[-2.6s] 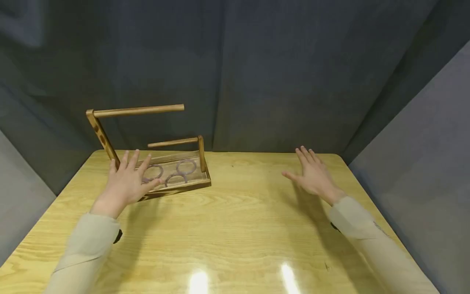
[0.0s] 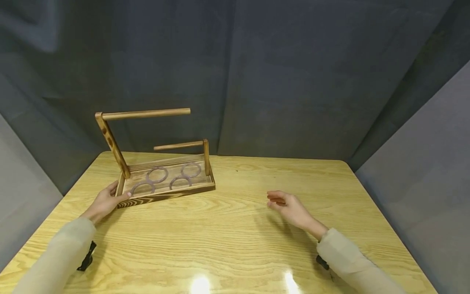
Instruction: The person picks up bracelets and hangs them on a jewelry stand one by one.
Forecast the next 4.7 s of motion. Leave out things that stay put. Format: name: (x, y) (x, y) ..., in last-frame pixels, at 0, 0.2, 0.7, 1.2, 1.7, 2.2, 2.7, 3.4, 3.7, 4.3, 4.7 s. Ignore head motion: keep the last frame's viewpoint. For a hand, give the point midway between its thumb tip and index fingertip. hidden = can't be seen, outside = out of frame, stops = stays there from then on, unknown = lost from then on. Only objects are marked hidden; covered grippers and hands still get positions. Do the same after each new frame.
right hand: (273, 196) (270, 195) (258, 183) (235, 176) (223, 170) (212, 170) stops

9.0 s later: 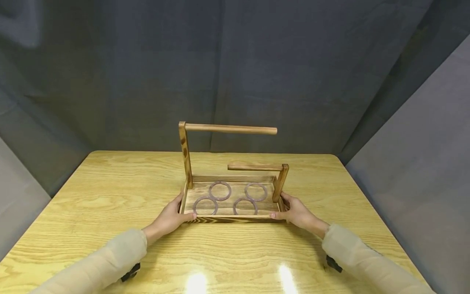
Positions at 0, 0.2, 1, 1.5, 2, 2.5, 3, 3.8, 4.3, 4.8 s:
left hand: (199, 199) (198, 199) (196, 196) (211, 206) (239, 208) (254, 199) (263, 193) (268, 192) (271, 193) (273, 193)

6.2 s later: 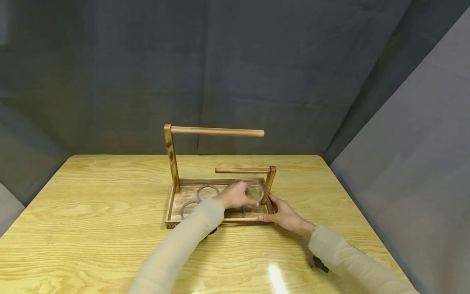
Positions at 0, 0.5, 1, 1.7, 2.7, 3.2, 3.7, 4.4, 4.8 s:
pale purple bangle: (255, 193) (255, 195) (253, 196) (245, 197) (217, 192) (210, 182) (210, 173) (218, 170) (223, 168)
left hand: (265, 190) (266, 193) (264, 194) (256, 194) (227, 189) (222, 180) (220, 171) (228, 167) (233, 167)

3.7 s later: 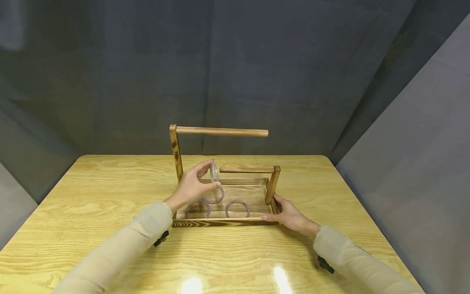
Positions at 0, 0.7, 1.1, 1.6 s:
pale purple bangle: (214, 172) (222, 169) (227, 168) (231, 164)
left hand: (225, 171) (232, 167) (237, 166) (241, 163)

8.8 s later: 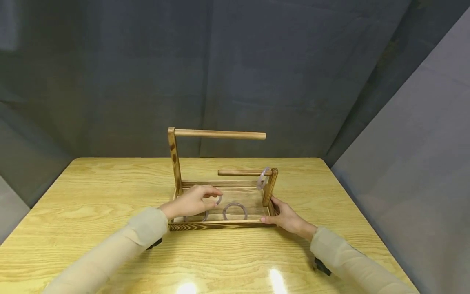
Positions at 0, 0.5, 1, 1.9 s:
left hand: (229, 197) (238, 204) (242, 209) (245, 203)

